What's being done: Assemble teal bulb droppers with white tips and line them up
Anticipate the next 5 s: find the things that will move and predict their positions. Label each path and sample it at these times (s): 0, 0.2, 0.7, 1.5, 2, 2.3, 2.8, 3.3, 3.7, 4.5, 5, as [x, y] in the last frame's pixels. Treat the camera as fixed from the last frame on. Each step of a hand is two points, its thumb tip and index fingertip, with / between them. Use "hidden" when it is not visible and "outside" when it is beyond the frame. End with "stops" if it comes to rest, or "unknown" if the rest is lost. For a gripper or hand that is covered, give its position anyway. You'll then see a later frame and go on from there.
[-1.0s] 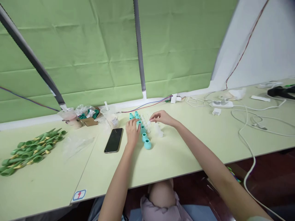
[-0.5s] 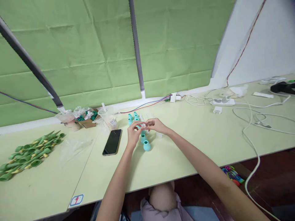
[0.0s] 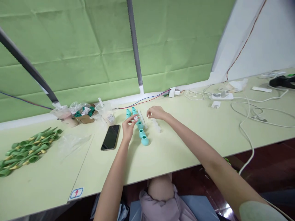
small white dropper tip: [136, 118] [137, 120] [137, 120] [143, 122] [147, 123] [148, 123] [150, 125] stops
left hand: [138, 119]/[138, 115] [140, 121]/[138, 116] [139, 121]/[137, 117] [145, 124]/[145, 119] [149, 125]/[147, 122] [150, 125]/[148, 122] [150, 126]/[150, 124] [151, 126]/[151, 123] stops
right hand: [149, 118]/[148, 117] [149, 120]/[148, 117] [149, 119]/[147, 118] [148, 117]/[148, 119] [148, 122]/[149, 122] [149, 121]/[150, 122] [151, 123]/[149, 123] [152, 124]/[152, 125] [152, 121]/[149, 122] [153, 121]/[153, 125] [154, 122]/[155, 126]

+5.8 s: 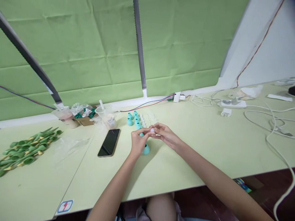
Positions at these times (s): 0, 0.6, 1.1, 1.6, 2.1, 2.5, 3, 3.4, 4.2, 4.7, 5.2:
small white dropper tip: [152, 131] [151, 129] [152, 131] [152, 131] [151, 131] [153, 132] [154, 134] [154, 136] [157, 133] [161, 121] [178, 123]
left hand: [153, 132]/[153, 130] [151, 131]/[150, 127] [151, 132]/[152, 130] [148, 133]/[151, 132] [146, 134]/[148, 130] [147, 135]/[151, 133] [148, 138]/[153, 134] [150, 140]/[154, 134] [151, 136]/[155, 134] [149, 131]/[147, 125] [126, 127]/[126, 125]
right hand: [155, 129]/[153, 129] [154, 129]/[152, 128] [154, 130]/[153, 130] [154, 132]/[153, 131] [153, 131]/[152, 130] [155, 131]/[154, 131] [154, 134]/[153, 132] [155, 135]/[155, 134] [152, 134]/[149, 137] [162, 122]/[161, 122] [179, 124]/[178, 121]

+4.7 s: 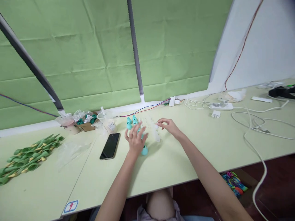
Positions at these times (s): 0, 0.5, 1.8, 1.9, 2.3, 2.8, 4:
small white dropper tip: [157, 124] [173, 125] hidden hidden [173, 126] stops
left hand: [146, 133]/[145, 128] [126, 131]/[126, 129] [128, 131]/[130, 129] [129, 131]/[130, 129] [128, 131]/[130, 129] [130, 131]/[131, 129] [132, 126]/[134, 129]
right hand: [158, 125]/[157, 125] [174, 126]/[173, 124] [156, 127]/[157, 127] [156, 130]/[157, 129] [144, 135]/[145, 134] [158, 140]/[158, 137] [150, 131]/[148, 129]

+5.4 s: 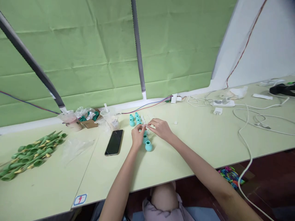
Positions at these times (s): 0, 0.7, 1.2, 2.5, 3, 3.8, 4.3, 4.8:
small white dropper tip: [144, 126] [146, 127] [146, 126] [147, 125] [147, 126] [150, 132] [146, 127] [148, 127]
translucent dropper cap: hidden hidden hidden hidden hidden hidden [160, 117] [151, 126]
left hand: [146, 125]/[147, 128] [147, 125]/[147, 128] [149, 125]/[150, 129] [147, 125]/[148, 124] [149, 130]/[149, 122] [149, 131]/[150, 125] [147, 127]/[146, 123] [148, 129]/[149, 125]
right hand: [149, 126]/[148, 126] [150, 127]/[148, 127] [150, 127]/[149, 126] [150, 126]/[147, 122] [151, 127]/[149, 124] [159, 123]/[156, 119] [160, 119]/[159, 116] [152, 127]/[153, 126]

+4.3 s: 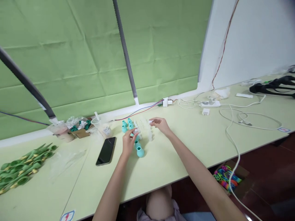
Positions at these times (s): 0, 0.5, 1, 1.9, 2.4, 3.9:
teal dropper bulb: [124, 129] [124, 129] [124, 129] [124, 129] [124, 128] [140, 135]
small white dropper tip: [137, 132] [139, 132] [141, 133] [149, 123] [146, 123] [143, 134]
translucent dropper cap: [150, 122] [141, 131] [144, 133] [149, 122] [146, 121] [145, 134]
left hand: [138, 133]/[137, 128] [138, 134]/[140, 131] [141, 137]/[143, 132] [125, 132]/[119, 128] [126, 129]/[125, 126] [143, 137]/[141, 135]
right hand: [150, 123]/[149, 120] [142, 132]/[143, 131] [144, 133]/[146, 133] [150, 121]/[148, 123] [147, 124]/[146, 124] [146, 137]/[146, 136]

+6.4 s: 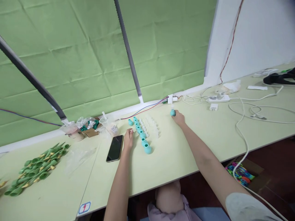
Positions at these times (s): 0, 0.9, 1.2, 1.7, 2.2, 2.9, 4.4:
small white dropper tip: hidden [147, 132] [146, 132] [144, 125] [140, 127] [136, 128] [150, 135]
left hand: [132, 130]/[133, 130] [133, 131]/[135, 131] [134, 131]/[136, 131] [134, 129]/[132, 125] [141, 129]/[140, 127] [138, 129]/[136, 127] [147, 137]/[152, 132]
right hand: [173, 116]/[174, 112] [148, 132]/[147, 131] [148, 133]/[147, 134] [145, 124]/[145, 124] [143, 129]/[143, 128] [148, 124]/[147, 125] [151, 135]/[152, 134]

